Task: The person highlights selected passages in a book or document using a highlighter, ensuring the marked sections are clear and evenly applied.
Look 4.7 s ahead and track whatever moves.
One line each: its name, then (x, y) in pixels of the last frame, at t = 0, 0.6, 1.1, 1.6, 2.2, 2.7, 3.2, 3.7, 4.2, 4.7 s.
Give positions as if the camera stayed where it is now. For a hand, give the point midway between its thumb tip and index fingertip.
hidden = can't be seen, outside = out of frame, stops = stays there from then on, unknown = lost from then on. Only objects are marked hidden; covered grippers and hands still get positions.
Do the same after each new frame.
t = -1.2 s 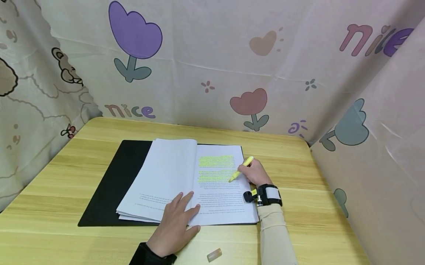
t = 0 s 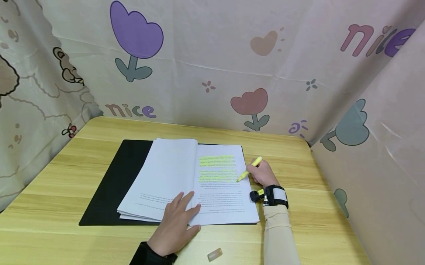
yellow highlighter: (249, 169) (218, 168) (214, 172) (217, 171) (223, 171) (227, 171) (231, 170) (236, 170) (243, 170) (250, 172)
right hand: (246, 170) (215, 169) (207, 174) (211, 174) (218, 173) (222, 173) (226, 171) (232, 172) (238, 172) (247, 172)

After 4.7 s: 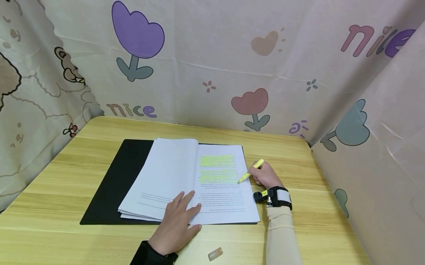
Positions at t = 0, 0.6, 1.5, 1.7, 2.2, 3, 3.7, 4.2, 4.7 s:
yellow highlighter: (250, 172) (255, 180) (243, 190) (244, 191) (232, 191) (223, 203) (224, 200) (221, 204) (219, 220)
clear highlighter cap: (215, 254) (215, 254) (220, 248) (214, 214) (202, 198) (201, 204) (204, 204) (202, 208) (202, 214)
left hand: (196, 221) (205, 223) (215, 252) (212, 219) (196, 199) (197, 204) (197, 205) (195, 209) (198, 212)
right hand: (248, 172) (249, 180) (243, 188) (245, 188) (239, 188) (233, 206) (234, 199) (231, 205) (227, 227)

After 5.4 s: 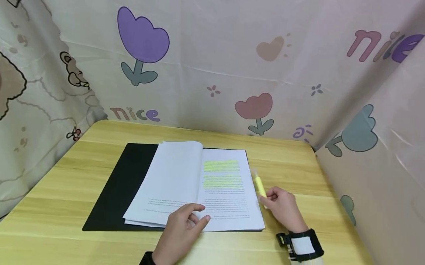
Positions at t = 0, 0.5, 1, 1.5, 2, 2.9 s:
yellow highlighter: (261, 190) (277, 193) (275, 189) stops
clear highlighter cap: (256, 174) (275, 178) stops
blue and black folder with printed pages: (194, 188) (194, 188) (194, 188) (194, 188) (194, 181) (219, 185)
left hand: (204, 216) (182, 204) (134, 192) (93, 200) (85, 178) (203, 225)
right hand: (259, 201) (273, 205) (256, 200) (248, 203) (252, 203) (252, 196)

